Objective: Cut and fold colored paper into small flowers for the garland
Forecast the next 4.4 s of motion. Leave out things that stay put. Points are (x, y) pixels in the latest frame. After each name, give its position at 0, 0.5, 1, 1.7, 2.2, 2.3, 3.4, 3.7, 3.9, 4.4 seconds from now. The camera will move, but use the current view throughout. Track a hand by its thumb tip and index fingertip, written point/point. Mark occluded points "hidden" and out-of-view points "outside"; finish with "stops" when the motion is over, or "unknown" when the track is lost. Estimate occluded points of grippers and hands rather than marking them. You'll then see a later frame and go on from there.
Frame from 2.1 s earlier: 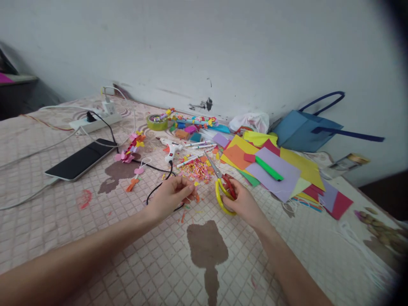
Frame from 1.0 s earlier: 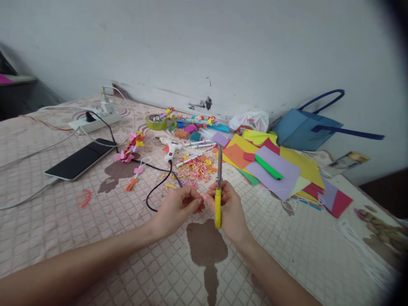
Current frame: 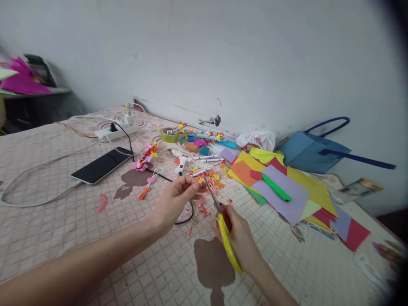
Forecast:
right hand: (212, 222)/(219, 221) (213, 225)/(218, 220) (214, 226)/(218, 222) (210, 225)/(217, 222) (210, 225)/(218, 222) (210, 225)/(218, 222) (212, 225)/(218, 224) (212, 225)/(218, 225) (212, 226)/(218, 227) (211, 225)/(220, 232)

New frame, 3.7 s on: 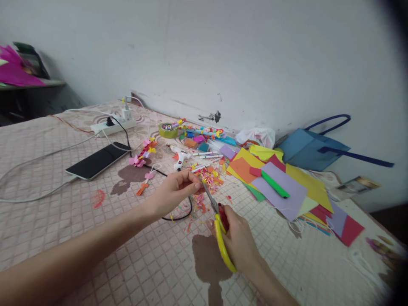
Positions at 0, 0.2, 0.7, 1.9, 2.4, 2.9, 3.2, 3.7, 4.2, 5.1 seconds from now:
small yellow paper flower piece: (202, 178) (201, 179) (199, 179) (198, 184) (198, 186) stops
right hand: (211, 222)/(217, 221) (210, 222)/(217, 223) (210, 222)/(218, 229) (214, 227)/(222, 234) (214, 227)/(222, 235) (212, 230)/(224, 236) (214, 232)/(224, 237) (212, 232)/(223, 237) (213, 230)/(225, 237) (214, 229)/(226, 237)

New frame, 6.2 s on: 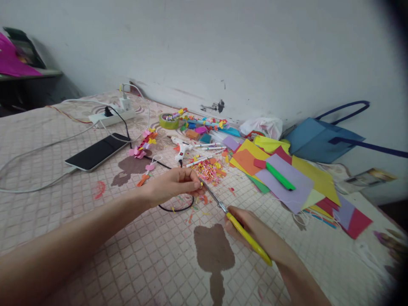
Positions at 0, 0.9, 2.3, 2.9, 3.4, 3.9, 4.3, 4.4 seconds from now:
yellow and red scissors: (231, 218) (242, 196) (237, 203) (240, 199) (238, 200) stops
small yellow paper flower piece: (201, 184) (215, 208) (216, 213) (220, 213) (215, 209) stops
left hand: (203, 186)/(199, 188) (219, 210)/(212, 214) (220, 218)/(214, 221) (222, 223)/(218, 218) (218, 213)/(213, 213) (217, 211)/(214, 216) (219, 207)/(214, 217) (219, 208)/(215, 219)
right hand: (224, 224)/(230, 230) (222, 209)/(226, 202) (218, 212)/(223, 206) (221, 209)/(224, 204) (218, 207)/(223, 205) stops

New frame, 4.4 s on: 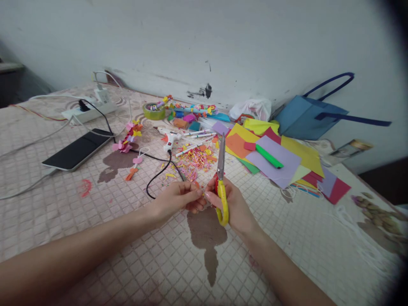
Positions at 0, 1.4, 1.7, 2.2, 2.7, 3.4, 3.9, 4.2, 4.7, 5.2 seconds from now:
yellow and red scissors: (221, 182) (221, 182) (220, 182) (230, 172) (245, 173) (252, 175) stops
left hand: (207, 191)/(204, 202) (207, 196)/(203, 199) (207, 195)/(202, 201) (203, 188)/(199, 193) (202, 184)/(196, 188) (206, 191)/(203, 196) (206, 193)/(203, 197) (202, 194)/(202, 192) (198, 194)/(203, 195) (206, 194)/(204, 191)
right hand: (204, 193)/(210, 188) (205, 193)/(210, 188) (205, 194)/(210, 188) (220, 184)/(224, 177) (247, 170)/(244, 166) (208, 193)/(207, 195) stops

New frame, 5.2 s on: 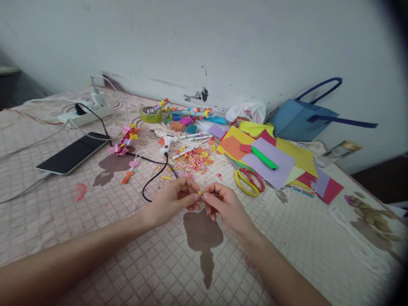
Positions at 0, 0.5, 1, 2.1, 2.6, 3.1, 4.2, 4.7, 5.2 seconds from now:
left hand: (201, 196)/(200, 193) (198, 195)/(196, 195) (197, 194)/(193, 189) (197, 195)/(194, 183) (197, 195)/(194, 185) stops

